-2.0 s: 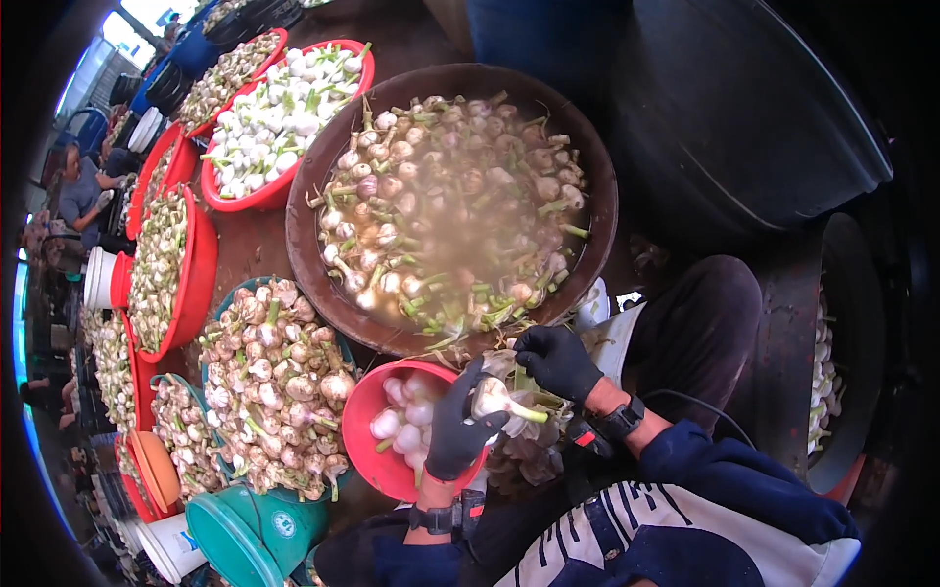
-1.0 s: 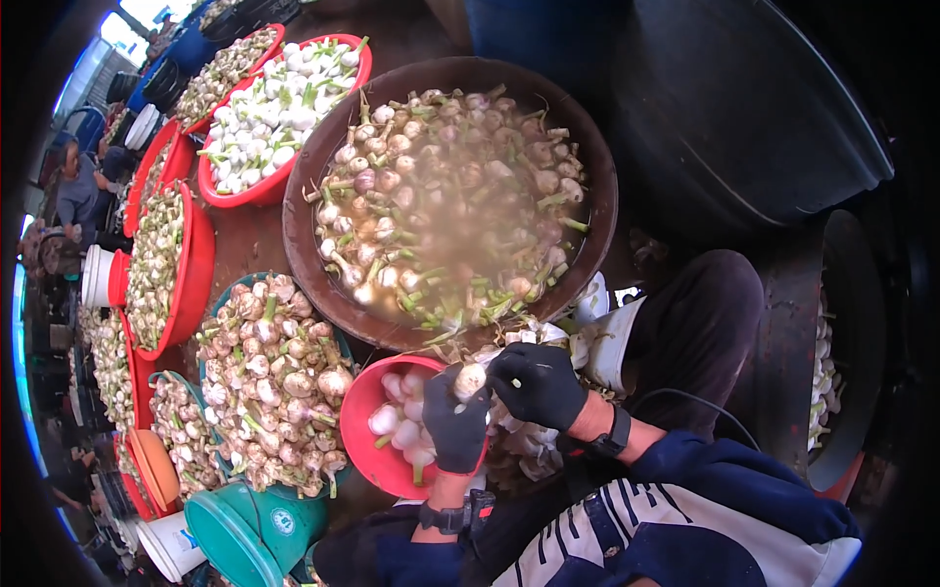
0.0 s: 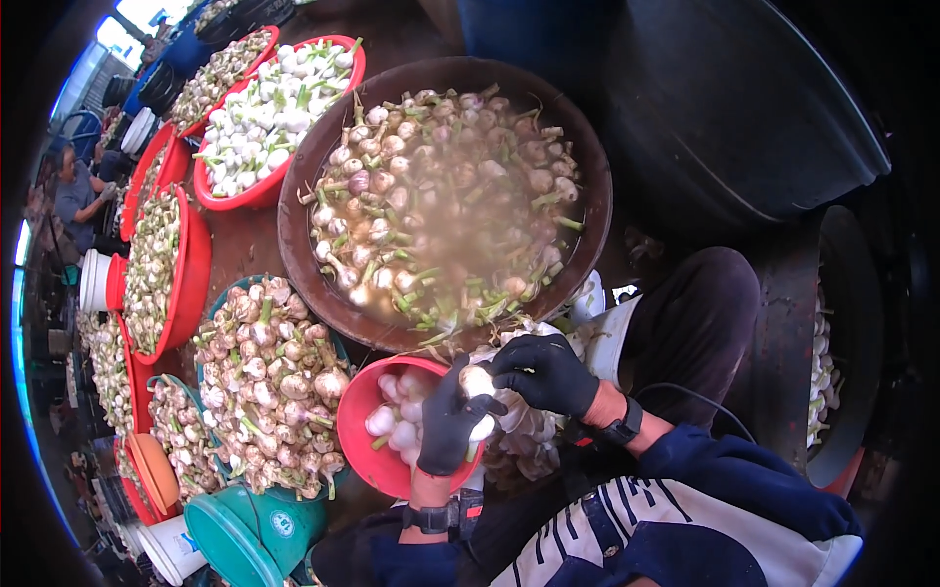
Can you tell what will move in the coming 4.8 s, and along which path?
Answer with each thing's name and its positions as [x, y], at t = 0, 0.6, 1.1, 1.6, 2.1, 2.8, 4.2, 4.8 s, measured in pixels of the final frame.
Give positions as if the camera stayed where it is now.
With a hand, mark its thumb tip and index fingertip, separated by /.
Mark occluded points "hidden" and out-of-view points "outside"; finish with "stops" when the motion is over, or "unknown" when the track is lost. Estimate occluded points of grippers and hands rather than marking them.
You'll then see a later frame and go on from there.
white garlic bulb with green stem: [476, 382] [487, 393] [488, 385] [437, 357] [883, 404] hidden hidden hidden
peeled white garlic bulb: [480, 427] [482, 426] [483, 426] [445, 401] [862, 419] hidden hidden hidden
white garlic bulb with long stem: hidden hidden hidden hidden hidden hidden [464, 287] [427, 366]
left hand: [485, 396]/[472, 359] [498, 409]/[487, 365] [491, 401]/[483, 370] [419, 370]/[428, 332] [849, 442]/[869, 397] [462, 415]/[465, 398] [478, 399]/[479, 387] [440, 382]/[431, 359]
right hand: [501, 383]/[494, 367] [502, 378]/[502, 373] [501, 362]/[504, 365] [505, 405]/[510, 385] [514, 436]/[507, 424] [435, 339]/[432, 311] [486, 299]/[482, 294] [463, 352]/[451, 332]

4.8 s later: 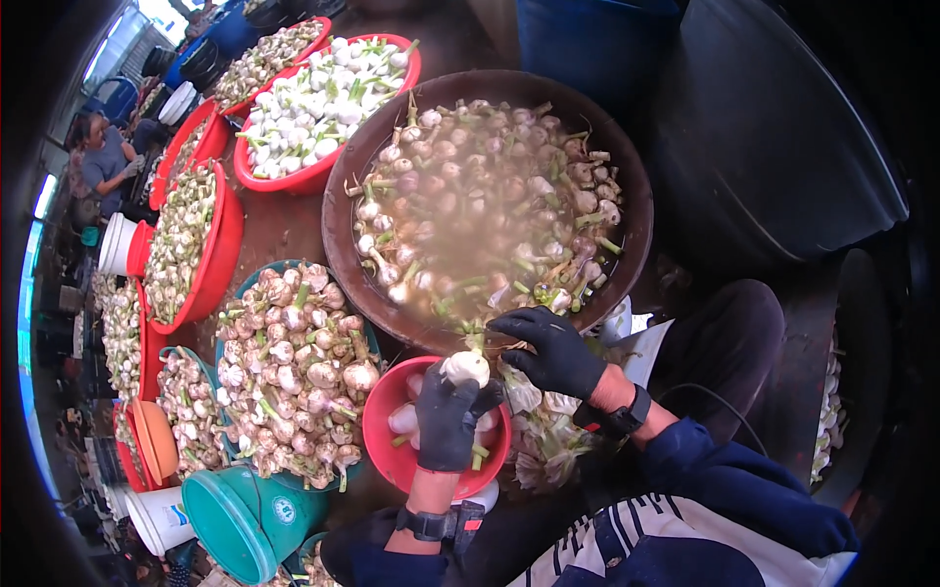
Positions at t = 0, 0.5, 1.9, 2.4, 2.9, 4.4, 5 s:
white garlic bulb with long stem: [466, 368] [473, 377] [506, 397] [503, 432] [505, 445] [477, 438] [490, 442]
left hand: [478, 385]/[470, 362] [480, 392]/[463, 367] [516, 415]/[506, 375] [499, 432]/[511, 411] [512, 414]/[524, 409] [488, 418]/[486, 379] [500, 408]/[507, 389]
right hand: [505, 358]/[495, 337] [501, 376]/[505, 375] [522, 392]/[521, 392] [555, 370]/[555, 362] [462, 290]/[460, 287] [542, 339]/[539, 337] [521, 399]/[514, 382]

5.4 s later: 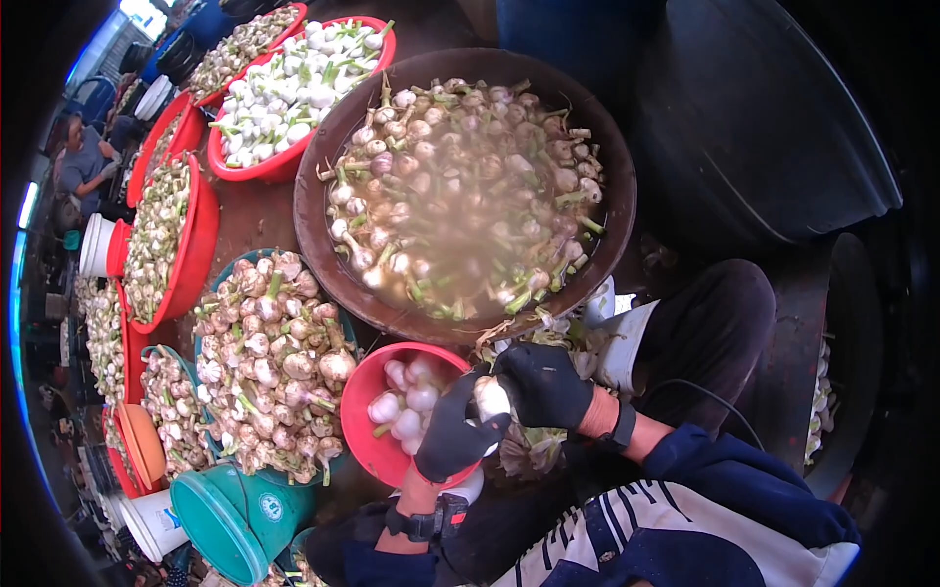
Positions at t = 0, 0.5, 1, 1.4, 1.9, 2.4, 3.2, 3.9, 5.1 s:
white garlic bulb with long stem: [486, 445] [483, 434] [480, 424] [478, 437] [870, 427] hidden hidden hidden hidden
large white garlic bulb: [491, 398] [483, 390] [480, 381] [481, 398] [891, 375] hidden hidden hidden hidden
white garlic bulb with long stem: hidden hidden hidden hidden hidden hidden [459, 347] [472, 366] [485, 379]
left hand: [501, 419]/[489, 378] [502, 401]/[494, 375] [488, 398]/[483, 362] [471, 409]/[471, 359] [856, 453]/[889, 375] [504, 396]/[515, 387] [459, 365]/[443, 339] [477, 382]/[470, 348] [492, 393]/[468, 341]
right hand: [504, 384]/[503, 372] [501, 378]/[505, 370] [497, 358]/[495, 365] [551, 310]/[546, 315] [514, 418]/[512, 406] [510, 253]/[513, 247] [490, 357]/[488, 337] [500, 375]/[496, 362] [513, 374]/[509, 364]

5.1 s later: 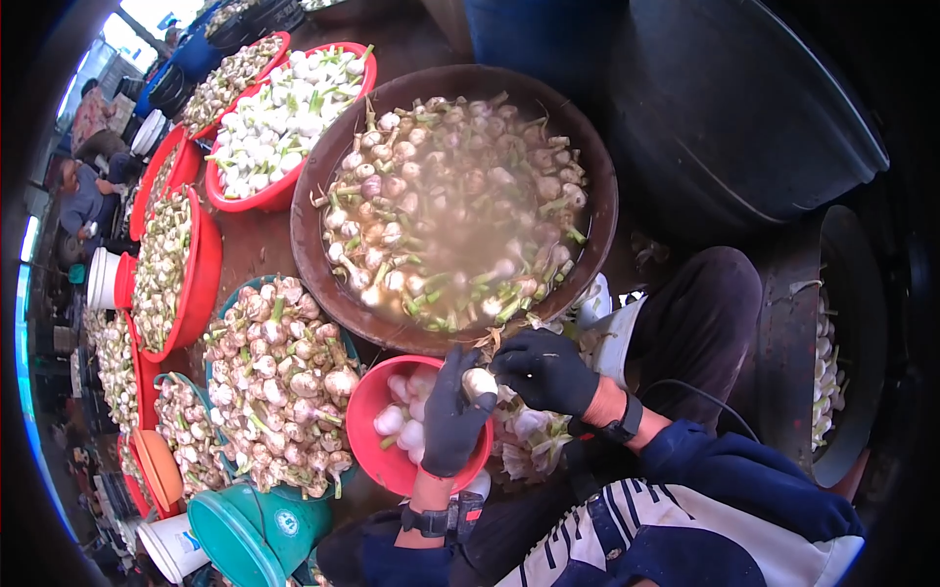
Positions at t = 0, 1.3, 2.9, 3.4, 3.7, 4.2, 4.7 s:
white garlic bulb with long stem: [479, 384] [514, 413] [472, 412] [470, 420] [480, 424] [487, 421] [472, 431]
small white garlic bulb: hidden hidden [463, 370] [476, 376] [477, 382] [479, 383] [476, 394]
left hand: [486, 398]/[460, 350] [506, 424]/[510, 389] [466, 378]/[454, 357] [467, 383]/[479, 359] [487, 392]/[484, 362] [491, 391]/[483, 368] [469, 406]/[471, 376]
right hand: [504, 378]/[499, 369] [536, 351]/[531, 342] [488, 366]/[487, 362] [504, 376]/[494, 358] [499, 383]/[496, 374] [502, 372]/[504, 368] [527, 323]/[524, 331]

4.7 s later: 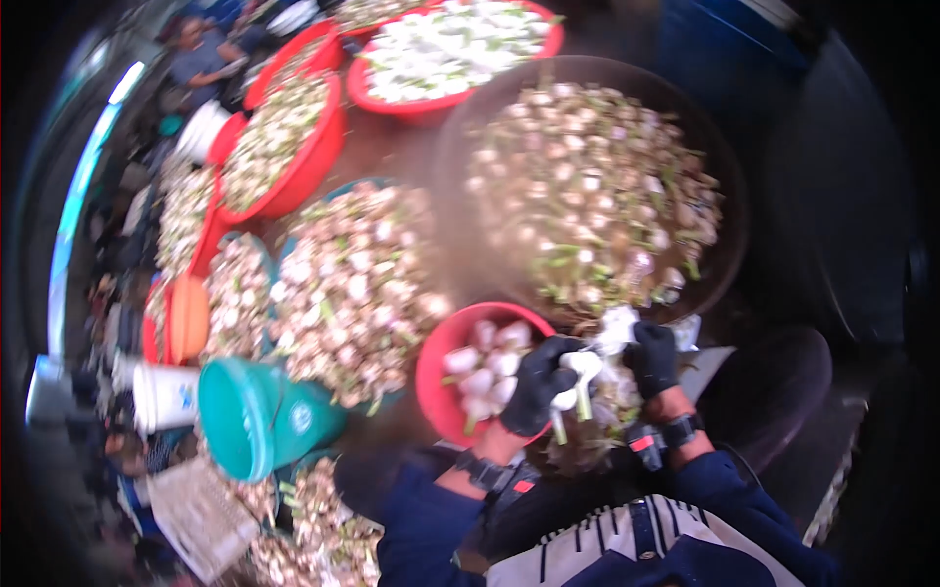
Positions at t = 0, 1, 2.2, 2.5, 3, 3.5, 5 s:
purple garlic bulb: hidden hidden [560, 328] [566, 338] [582, 372] [583, 364] [597, 370]
left hand: [573, 373]/[583, 347] [569, 377]/[567, 350] [562, 341]/[547, 313] [569, 348]/[555, 321] [582, 382]/[578, 344] [595, 383]/[580, 335] [590, 396]/[624, 373]
right hand: [637, 324]/[631, 331] [633, 290]/[631, 281] [590, 337]/[594, 327] [593, 343]/[596, 339] [655, 317]/[656, 312] [603, 368]/[605, 351] [612, 365]/[613, 365]

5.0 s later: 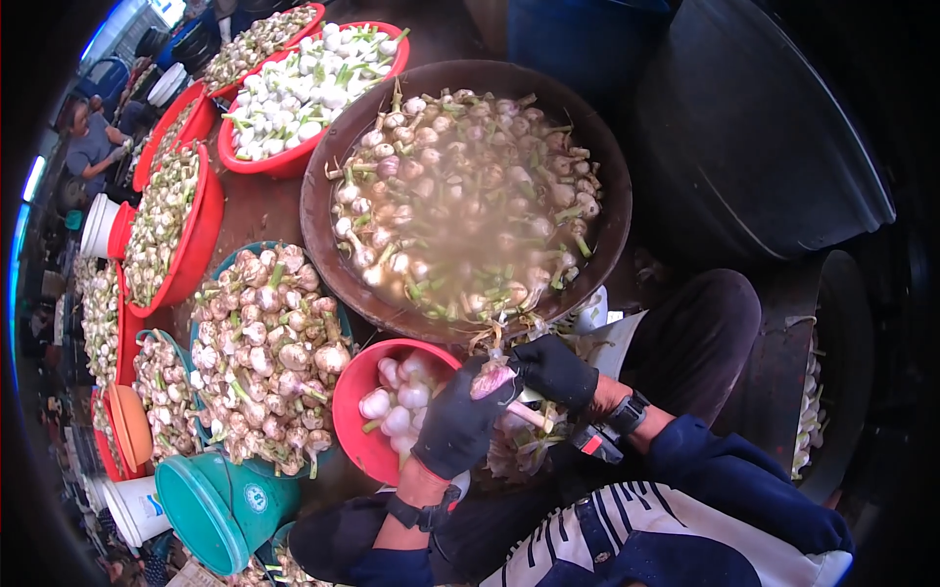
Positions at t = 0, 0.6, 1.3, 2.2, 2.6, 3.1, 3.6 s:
purple garlic bulb: [493, 383] [260, 459] hidden hidden hidden hidden hidden
small garlic bulb with green stem: hidden hidden hidden [451, 360] [465, 371] [473, 365] [488, 384]
left hand: [495, 411]/[519, 380] [271, 464]/[241, 449] [432, 386]/[419, 356] [459, 368]/[445, 350] [465, 384]/[458, 359] [475, 382]/[468, 348] [493, 393]/[484, 358]
right hand: [510, 373]/[512, 371] [546, 378]/[538, 356] [478, 316]/[483, 303] [473, 363]/[473, 356] [492, 356]/[497, 351] [499, 363]/[493, 349] [505, 376]/[503, 370]

